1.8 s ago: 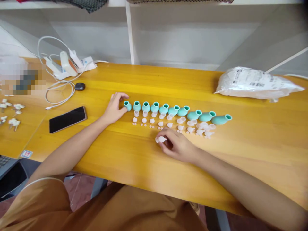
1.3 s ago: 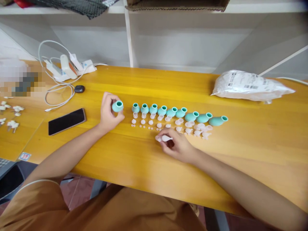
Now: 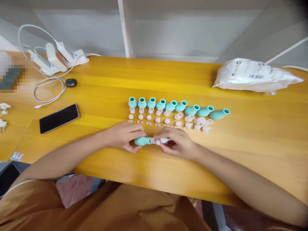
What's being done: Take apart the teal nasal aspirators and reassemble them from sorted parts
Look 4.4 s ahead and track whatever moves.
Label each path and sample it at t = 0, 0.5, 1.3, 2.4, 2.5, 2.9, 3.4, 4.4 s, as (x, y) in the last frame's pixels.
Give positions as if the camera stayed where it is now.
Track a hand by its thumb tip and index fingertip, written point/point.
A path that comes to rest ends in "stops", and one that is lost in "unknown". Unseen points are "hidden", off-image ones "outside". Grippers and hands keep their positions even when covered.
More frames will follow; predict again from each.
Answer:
teal rubber bulb: (141, 141) (141, 136) (145, 133) (147, 137) (147, 138) (148, 136) (149, 137) (141, 146)
left hand: (139, 145)/(145, 139) (138, 141)/(146, 133) (142, 139)/(148, 129) (141, 141)/(150, 134) (142, 141)/(148, 135) (141, 140)/(151, 141) (141, 142)/(147, 144) (144, 153)/(150, 146)
right hand: (158, 143)/(154, 140) (156, 141)/(154, 137) (158, 138)/(155, 135) (158, 139)/(156, 135) (159, 140)/(156, 136) (159, 141)/(156, 137) (159, 142)/(155, 138) (157, 149)/(155, 132)

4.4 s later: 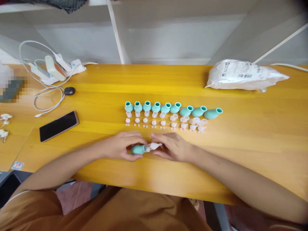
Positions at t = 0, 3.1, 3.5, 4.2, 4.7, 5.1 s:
teal rubber bulb: (138, 150) (111, 102) stops
translucent nozzle and chamber assembly: (153, 147) (105, 94) stops
white cone nozzle tip: (128, 120) (128, 120) (129, 122) (145, 149) (145, 144) (146, 143)
left hand: (142, 156)/(147, 149) (125, 121)/(125, 120) (127, 122)/(127, 121) (146, 152)/(141, 150) (124, 127)/(124, 124) (126, 126)/(126, 125)
right hand: (154, 151)/(150, 134) (222, 191)/(218, 198) (160, 158)/(164, 158) (149, 158)/(145, 154) (151, 146)/(150, 146) (150, 144)/(150, 145)

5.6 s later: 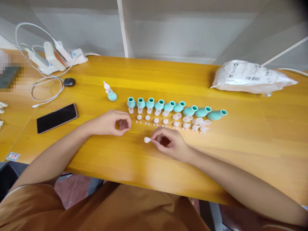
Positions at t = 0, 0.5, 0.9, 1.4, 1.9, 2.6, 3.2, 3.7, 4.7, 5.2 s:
tiny translucent valve: (130, 129) (141, 137) (144, 136) (144, 137) (145, 137) (145, 138) (145, 139) (145, 140) (144, 141) hidden
left hand: (126, 130)/(128, 130) (138, 141)/(140, 137) (141, 138)/(141, 135) (143, 139)/(143, 137) (145, 138)/(143, 137) (145, 139)/(143, 138) (146, 141)/(143, 139) (145, 142)/(143, 140) (146, 143)/(142, 140) (124, 118)/(123, 125)

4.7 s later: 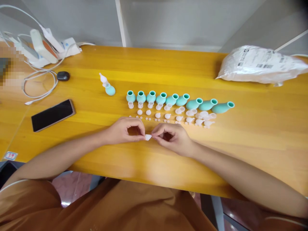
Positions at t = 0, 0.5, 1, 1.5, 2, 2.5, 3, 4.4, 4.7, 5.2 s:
clear plastic chamber: (131, 105) (131, 105) (130, 105) (135, 112) (148, 142) (158, 128) (159, 129) (153, 140) stops
tiny translucent valve: (130, 116) (130, 116) (130, 116) (130, 116) (130, 116) (130, 116) (136, 122) (148, 140) stops
left hand: (147, 139)/(143, 136) (122, 113)/(122, 121) (126, 106)/(131, 102) (132, 113)/(130, 113) (141, 145)/(149, 151) (128, 116)/(131, 112) (134, 122)/(134, 123) (147, 143)/(147, 141) stops
right hand: (154, 137)/(154, 138) (154, 137)/(154, 140) (155, 138)/(152, 139) (158, 133)/(155, 133) (154, 148)/(147, 146) (158, 130)/(157, 128) (158, 131)/(157, 128) (152, 145)/(152, 139) stops

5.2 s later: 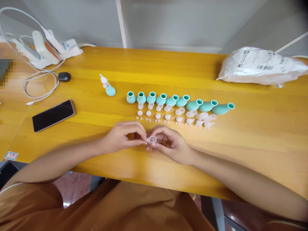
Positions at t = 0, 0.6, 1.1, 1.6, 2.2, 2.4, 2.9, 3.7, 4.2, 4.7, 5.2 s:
white cone nozzle tip: hidden hidden hidden (148, 136) (144, 137) (142, 135) (142, 130) (145, 130) (146, 131) (146, 132) (147, 134)
clear plastic chamber: (152, 140) (151, 141) (154, 135) (163, 130) (161, 131) (162, 133) (160, 130) (153, 131) (154, 133) (154, 133) (154, 135)
tiny translucent valve: (148, 141) (146, 143) (151, 138) (159, 132) (158, 134) (160, 136) hidden hidden hidden hidden hidden
left hand: (148, 144)/(146, 142) (148, 146)/(145, 144) (145, 140)/(141, 138) (146, 145)/(150, 134) (142, 139)/(149, 139) (141, 138)/(145, 137) (143, 134)/(141, 129) (145, 132)/(140, 128) (146, 134)/(140, 130) (146, 135)/(142, 132) (148, 138)/(140, 134)
right hand: (152, 146)/(152, 139) (151, 146)/(151, 141) (156, 140)/(154, 135) (161, 133)/(160, 131) (161, 133)/(159, 132) (162, 133)/(156, 133) (158, 132)/(153, 129) (153, 136)/(150, 131) (152, 137)/(150, 132) (152, 136)/(150, 132) (151, 140)/(150, 134)

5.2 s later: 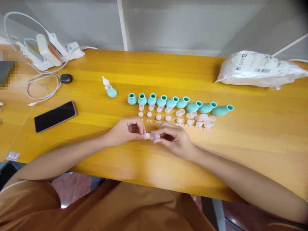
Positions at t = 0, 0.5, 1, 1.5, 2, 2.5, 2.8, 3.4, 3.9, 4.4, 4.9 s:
white cone nozzle tip: (148, 135) (149, 135) (149, 136) (148, 131) (146, 126) (147, 130) (147, 132) (147, 132) (152, 139) (156, 139) (164, 140)
clear plastic chamber: (155, 136) (157, 135) (157, 136) (156, 131) (154, 126) (154, 131) (154, 133) (154, 136) (153, 141) (154, 141) (157, 143)
tiny translucent valve: hidden hidden hidden hidden (151, 128) (152, 132) (152, 135) (149, 138) hidden hidden hidden
left hand: (149, 139)/(141, 135) (150, 137)/(136, 135) (149, 137)/(133, 135) (150, 133)/(137, 132) (147, 128)/(142, 124) (149, 133)/(145, 130) (149, 136)/(144, 132) (146, 135)/(143, 130) (126, 106)/(126, 105) (131, 106)/(131, 94) (129, 103)/(128, 96)
right hand: (152, 141)/(151, 135) (155, 139)/(152, 134) (156, 140)/(153, 134) (154, 134)/(150, 129) (157, 130)/(154, 123) (157, 135)/(152, 128) (157, 137)/(152, 131) (157, 137)/(150, 136) (151, 144)/(151, 142) (154, 144)/(152, 143) (157, 144)/(155, 143)

